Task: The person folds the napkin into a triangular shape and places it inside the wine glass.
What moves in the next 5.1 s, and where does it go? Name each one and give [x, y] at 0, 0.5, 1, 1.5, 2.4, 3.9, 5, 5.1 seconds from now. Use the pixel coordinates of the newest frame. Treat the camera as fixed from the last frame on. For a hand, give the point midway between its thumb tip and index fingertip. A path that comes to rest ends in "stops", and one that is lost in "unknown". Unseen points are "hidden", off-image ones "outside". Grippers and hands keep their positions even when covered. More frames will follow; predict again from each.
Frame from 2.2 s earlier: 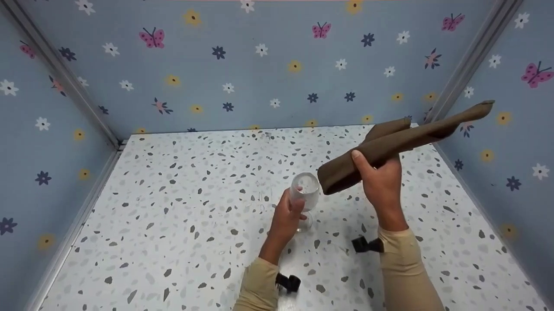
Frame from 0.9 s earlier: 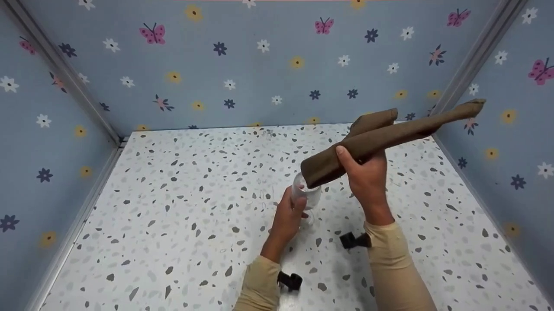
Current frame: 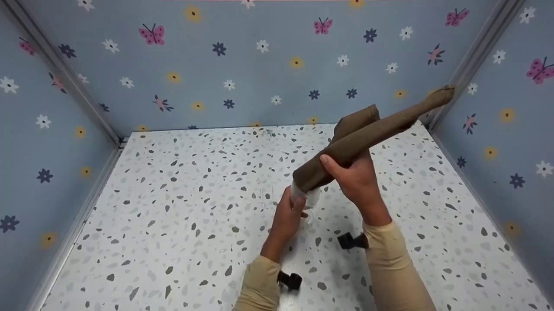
brown cloth napkin: [359, 140] [359, 142] [359, 142] [356, 141] [339, 138] [313, 139] [329, 129] [331, 128]
right hand: [326, 141] [315, 153] [306, 159] [312, 156] [306, 167] [304, 160] stops

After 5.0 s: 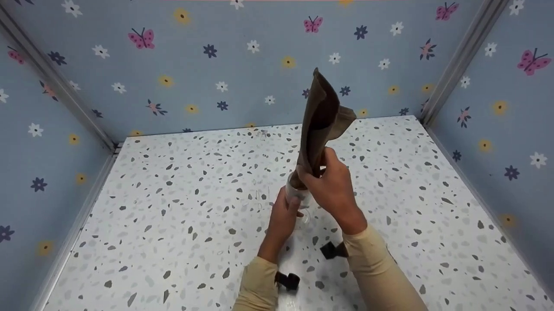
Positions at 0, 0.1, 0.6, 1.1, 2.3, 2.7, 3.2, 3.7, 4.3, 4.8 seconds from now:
brown cloth napkin: [320, 128] [323, 127] [322, 136] [320, 141] [316, 146] [317, 145] [323, 146] [329, 149] [332, 149] [335, 150]
right hand: [298, 158] [299, 157] [301, 163] [299, 166] [297, 169] [295, 168] [296, 167] [299, 167] stops

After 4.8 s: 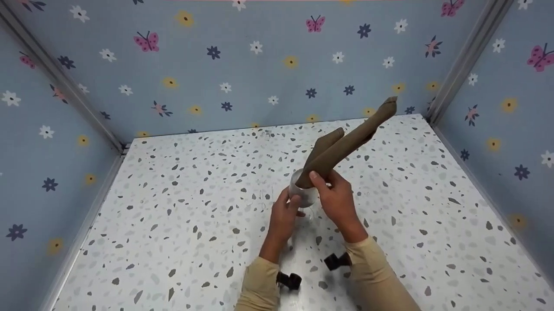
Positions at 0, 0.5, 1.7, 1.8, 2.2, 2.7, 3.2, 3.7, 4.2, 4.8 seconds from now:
left hand: [292, 185] [293, 185] [291, 186] [290, 185] [287, 177] [284, 175] [282, 172] [288, 167] [291, 163] [307, 162]

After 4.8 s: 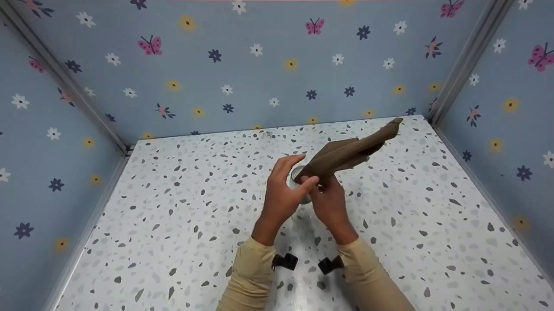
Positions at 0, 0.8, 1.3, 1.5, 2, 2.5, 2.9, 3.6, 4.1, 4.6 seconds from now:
brown cloth napkin: [341, 155] [342, 155] [341, 155] [334, 155] [316, 148] [306, 151] [305, 153] [303, 162] stops
left hand: [305, 163] [318, 162] [314, 160] [308, 157] [298, 153] [284, 156] [285, 156] [275, 156] [269, 161] [272, 161]

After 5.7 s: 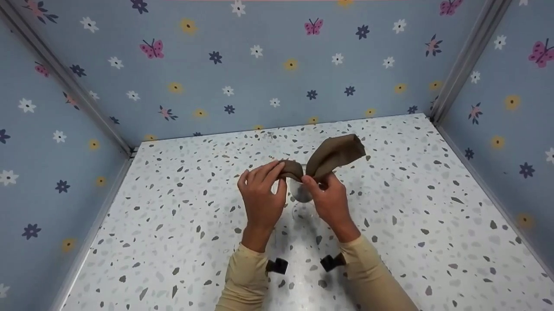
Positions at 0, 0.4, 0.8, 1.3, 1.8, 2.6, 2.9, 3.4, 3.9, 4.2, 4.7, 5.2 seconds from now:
left hand: [276, 165] [277, 170] [276, 172] [276, 173] [274, 174] [263, 179] [261, 181] [257, 183] [254, 184] [251, 187] [254, 189] [258, 194]
right hand: [301, 173] [302, 173] [305, 172] [311, 173] [312, 172] [312, 172] [312, 173] [312, 173] [313, 174] [313, 174] [317, 177] [323, 178]

